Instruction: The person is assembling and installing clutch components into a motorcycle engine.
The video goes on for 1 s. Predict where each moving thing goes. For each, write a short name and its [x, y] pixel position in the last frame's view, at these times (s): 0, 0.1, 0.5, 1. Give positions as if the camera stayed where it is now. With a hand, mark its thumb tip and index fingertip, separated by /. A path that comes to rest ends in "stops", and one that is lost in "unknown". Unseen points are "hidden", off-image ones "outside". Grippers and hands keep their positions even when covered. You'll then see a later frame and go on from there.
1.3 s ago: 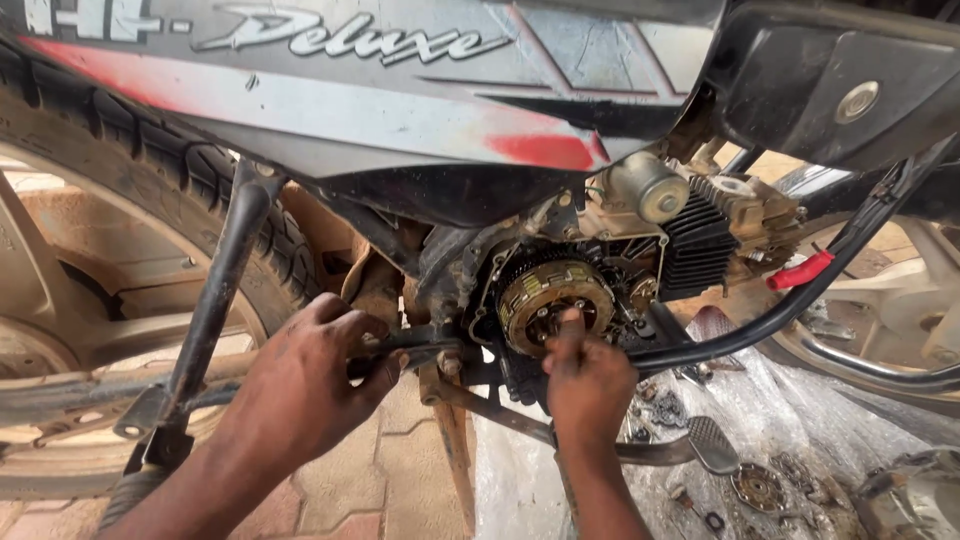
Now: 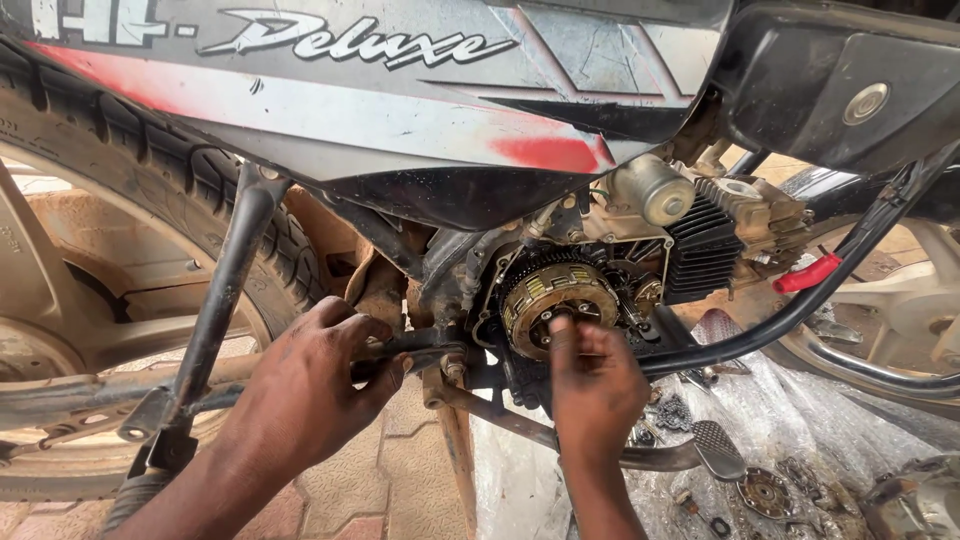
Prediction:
left hand: [403, 366]/[387, 349] [401, 367]/[385, 350] [402, 368]/[387, 355] [506, 364]/[516, 334]
right hand: [564, 326]/[565, 353] [553, 324]/[566, 341] [555, 326]/[574, 325] [554, 334]/[573, 324]

